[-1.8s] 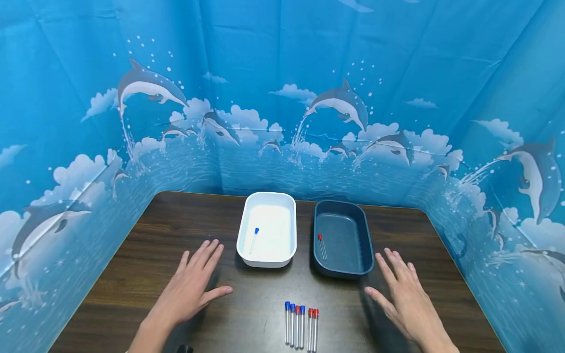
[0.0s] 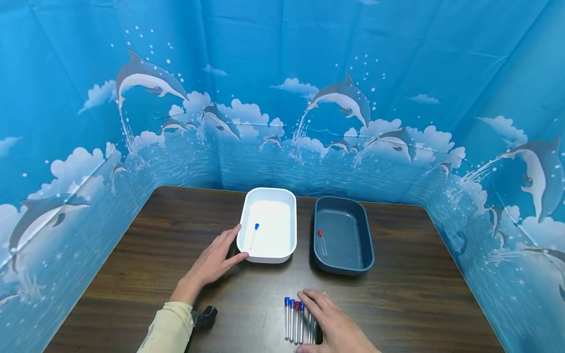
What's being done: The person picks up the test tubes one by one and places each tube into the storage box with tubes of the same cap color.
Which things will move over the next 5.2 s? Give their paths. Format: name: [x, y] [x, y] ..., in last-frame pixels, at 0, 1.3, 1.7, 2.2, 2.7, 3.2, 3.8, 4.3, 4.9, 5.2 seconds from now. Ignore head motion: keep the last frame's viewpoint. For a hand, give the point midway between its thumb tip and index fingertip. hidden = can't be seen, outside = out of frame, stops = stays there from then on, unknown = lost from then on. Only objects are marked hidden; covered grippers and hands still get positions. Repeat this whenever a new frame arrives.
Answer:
blue-capped test tube: [301, 323] [301, 323] [302, 321] [301, 304] [299, 275] [292, 249] [283, 236] [279, 234] [270, 236] [268, 236]
right hand: [290, 317] [285, 321] [286, 319] [288, 299] [287, 272] [282, 247] [273, 234] [268, 232] [259, 234] [257, 236]

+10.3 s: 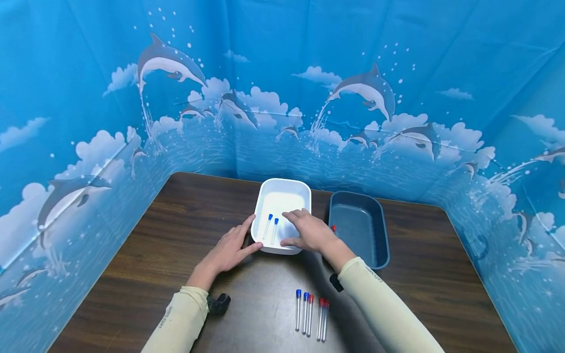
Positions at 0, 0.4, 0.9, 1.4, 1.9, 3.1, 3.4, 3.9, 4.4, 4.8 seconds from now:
blue-capped test tube: [298, 310] [298, 310] [298, 310] [298, 310] [298, 310] [298, 310] [298, 311] [298, 312] [297, 308] [301, 291]
right hand: [275, 230] [277, 235] [281, 248] [287, 264] [288, 284] [284, 310] [286, 309] [285, 310] [286, 303] [290, 288]

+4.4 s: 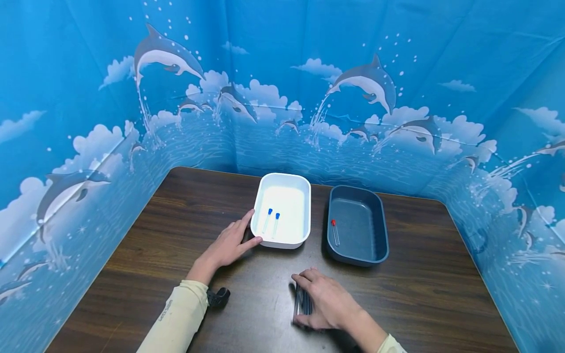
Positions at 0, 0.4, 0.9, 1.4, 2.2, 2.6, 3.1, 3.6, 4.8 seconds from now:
blue-capped test tube: [296, 302] [300, 285] [303, 265] [300, 250] [293, 232] [289, 229] [286, 225] [284, 226] [281, 225]
right hand: [285, 297] [289, 282] [292, 262] [290, 247] [281, 230] [279, 225] [277, 222] [273, 222] [271, 224]

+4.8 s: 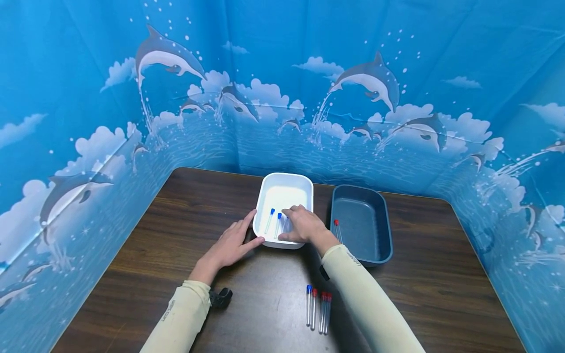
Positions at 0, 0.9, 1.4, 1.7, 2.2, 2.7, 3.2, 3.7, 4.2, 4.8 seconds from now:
right hand: [273, 224] [273, 225] [273, 226] [273, 227] [273, 226] [273, 227] [273, 226] [274, 222] [276, 222] [286, 232]

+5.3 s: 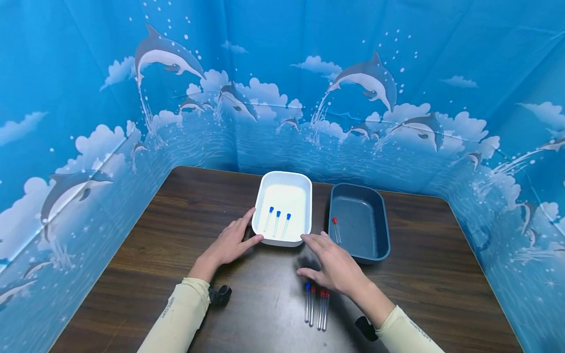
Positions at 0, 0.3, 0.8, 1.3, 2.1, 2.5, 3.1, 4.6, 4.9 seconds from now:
blue-capped test tube: [307, 302] [307, 302] [307, 302] [307, 302] [306, 302] [306, 303] [305, 297] [305, 222] [301, 220]
right hand: [293, 254] [294, 276] [292, 298] [292, 301] [294, 301] [295, 300] [295, 292] [294, 218] [289, 218]

